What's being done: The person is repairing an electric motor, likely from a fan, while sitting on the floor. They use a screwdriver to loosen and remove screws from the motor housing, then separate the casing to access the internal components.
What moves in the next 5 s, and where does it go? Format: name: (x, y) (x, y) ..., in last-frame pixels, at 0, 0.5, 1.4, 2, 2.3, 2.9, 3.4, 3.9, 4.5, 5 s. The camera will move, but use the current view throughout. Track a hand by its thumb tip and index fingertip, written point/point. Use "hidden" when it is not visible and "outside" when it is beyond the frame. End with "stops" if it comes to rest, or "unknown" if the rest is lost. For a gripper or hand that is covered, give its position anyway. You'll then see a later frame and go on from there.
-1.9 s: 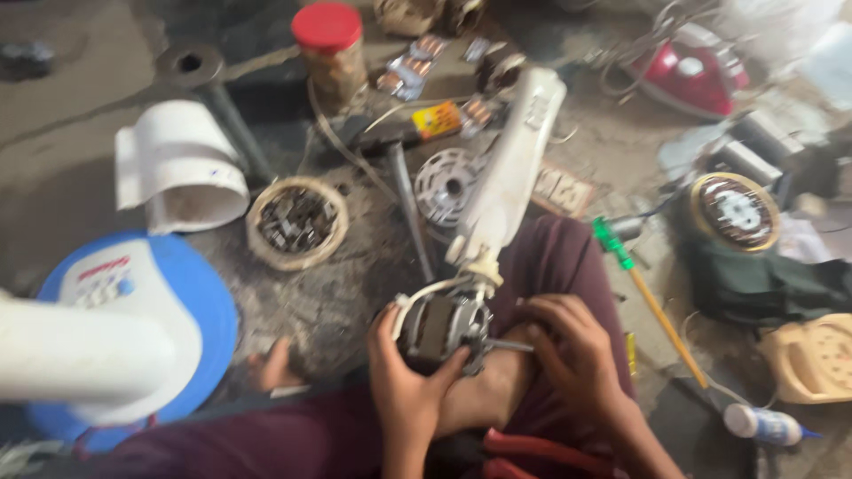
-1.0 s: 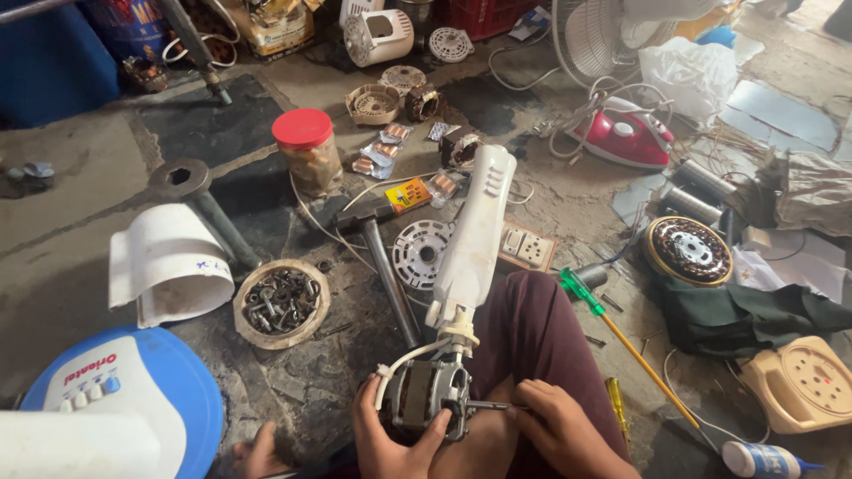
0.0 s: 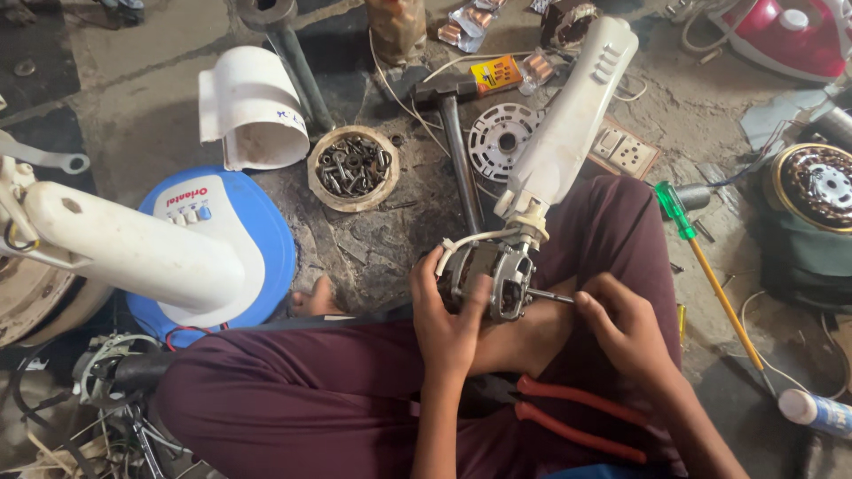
small yellow screwdriver: (682, 323) (682, 323) hidden hidden hidden hidden hidden hidden (778, 266) (566, 273)
left hand: (485, 279)/(441, 248) (458, 272)/(453, 248) (468, 275)/(460, 255) (503, 291)/(454, 250) (505, 292)/(456, 251) (505, 291)/(456, 250) (503, 290)/(453, 248) (509, 289)/(458, 245) (528, 297)/(460, 231) (528, 301)/(513, 244)
right hand: (580, 298)/(587, 303) (582, 313)/(587, 307) (582, 294)/(590, 312) (579, 301)/(584, 306) (578, 299)/(584, 307) (580, 294)/(588, 311) (582, 295)/(591, 315) (646, 285)/(636, 296) (756, 282)/(780, 276) (577, 283)/(558, 264)

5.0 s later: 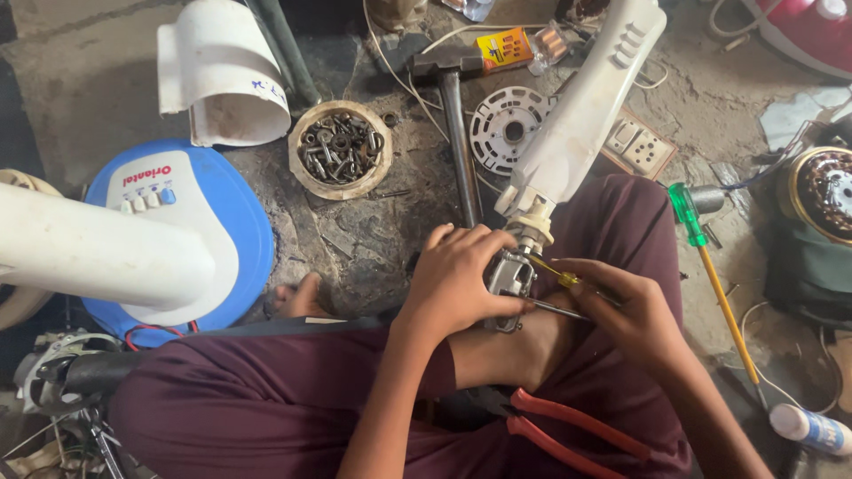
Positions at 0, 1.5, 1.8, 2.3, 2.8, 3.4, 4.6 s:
left hand: (527, 311)/(513, 246) (533, 307)/(515, 254) (537, 303)/(514, 254) (504, 273)/(512, 254) (491, 256)/(511, 252) stops
right hand: (580, 292)/(560, 269) (587, 291)/(567, 272) (594, 274)/(573, 270) (573, 290)/(582, 277) (568, 289)/(579, 267) (568, 272)/(578, 298) (568, 297)/(582, 276)

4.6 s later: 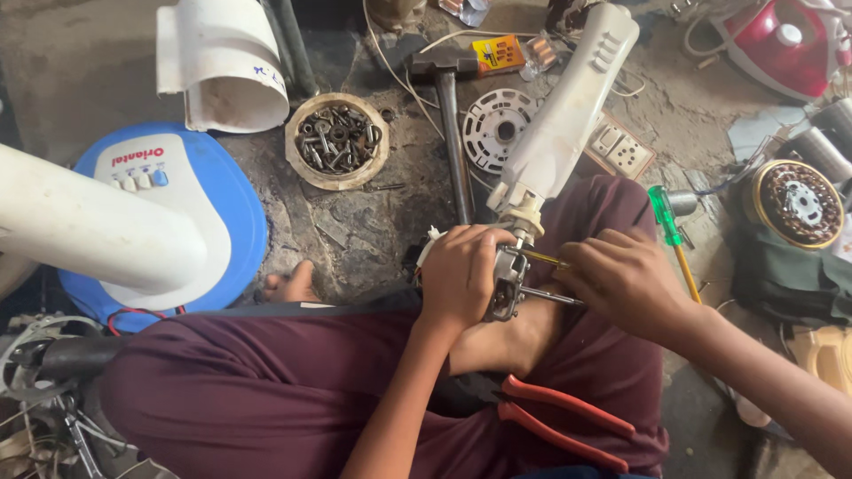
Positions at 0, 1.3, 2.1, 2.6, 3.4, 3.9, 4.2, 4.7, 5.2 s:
small yellow screwdriver: (554, 261) (558, 261) (561, 239) (564, 273) (564, 260) (554, 264) (558, 267) (565, 262) (570, 268)
right hand: (561, 279)/(573, 261) (574, 259)/(574, 270) (559, 256)/(547, 237) (577, 280)/(566, 266) (561, 261)/(565, 255) (570, 272)/(566, 265) (564, 257)/(569, 285) (575, 255)/(569, 266) (571, 249)/(561, 277)

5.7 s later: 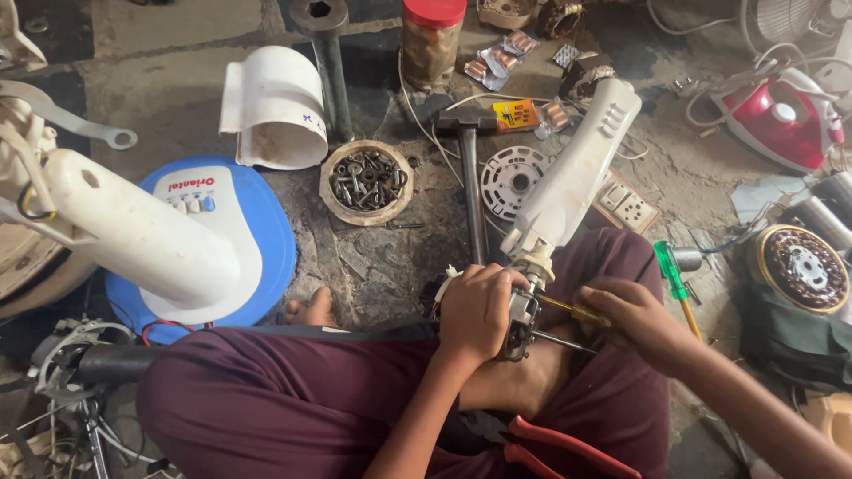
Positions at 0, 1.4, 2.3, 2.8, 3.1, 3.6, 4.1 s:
small yellow screwdriver: (580, 313) (582, 312) (583, 304) (578, 305) (575, 296) (570, 313) (576, 310)
right hand: (581, 297)/(573, 309) (593, 317)/(588, 301) (585, 313)/(583, 288) (592, 307)/(585, 290) (575, 300)/(579, 287) (580, 309)/(570, 319) (579, 298)/(572, 301)

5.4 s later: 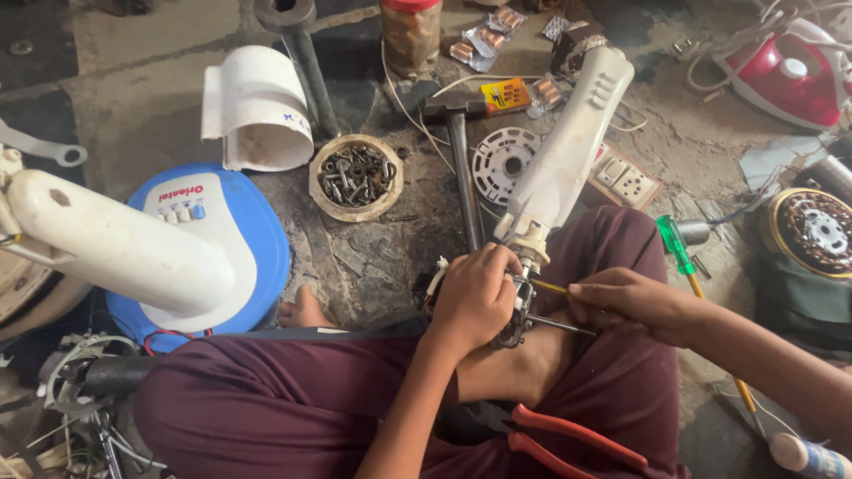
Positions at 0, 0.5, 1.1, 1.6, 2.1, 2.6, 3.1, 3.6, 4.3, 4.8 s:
fan motor with white plastic arm: (526, 238) (526, 238) (526, 238) (525, 237) (524, 239) (525, 241) (523, 243) (523, 240) (526, 239) (531, 338)
small yellow screwdriver: (568, 291) (570, 295) (577, 286) (574, 284) (574, 293) (577, 297) (578, 291) (581, 291) (572, 297) (573, 314)
left hand: (508, 276)/(512, 269) (508, 278)/(514, 272) (508, 279)/(515, 272) (507, 277)/(514, 269) (503, 280)/(510, 272) (507, 280)/(516, 273) (509, 283)/(518, 275) (508, 280)/(512, 272) (512, 281)/(516, 272) (538, 361)/(541, 347)
right hand: (572, 288)/(579, 317) (576, 292)/(568, 294) (580, 295)/(580, 283) (583, 300)/(575, 277) (583, 306)/(576, 279) (591, 307)/(585, 274) (585, 304)/(585, 288) (583, 303)/(581, 286) (581, 297)/(573, 287) (629, 272)/(615, 266)

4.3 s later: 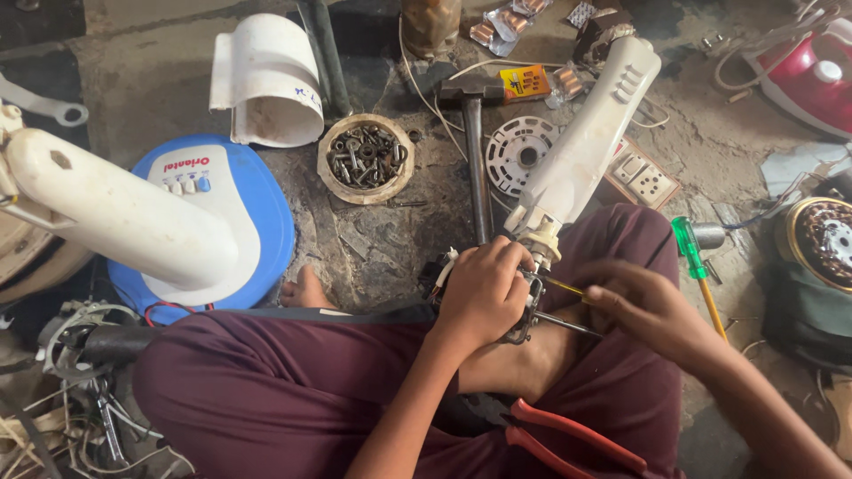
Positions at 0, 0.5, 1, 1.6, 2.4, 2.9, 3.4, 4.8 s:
fan motor with white plastic arm: (538, 232) (535, 332) (542, 276) (572, 240) (557, 240) stops
small yellow screwdriver: (580, 293) (579, 310) (578, 324) (615, 282) (612, 283) (601, 290) (614, 289) (597, 306)
left hand: (520, 274)/(525, 265) (542, 356)/(545, 342) (538, 320)/(536, 309) (568, 291)/(562, 275) (554, 292)/(540, 274) stops
right hand: (591, 294)/(582, 282) (641, 270)/(626, 263) (619, 268)/(599, 262) (641, 293)/(640, 274) (639, 289)/(642, 273) (641, 291)/(642, 269) (632, 301)/(653, 271) (611, 305)/(624, 284)

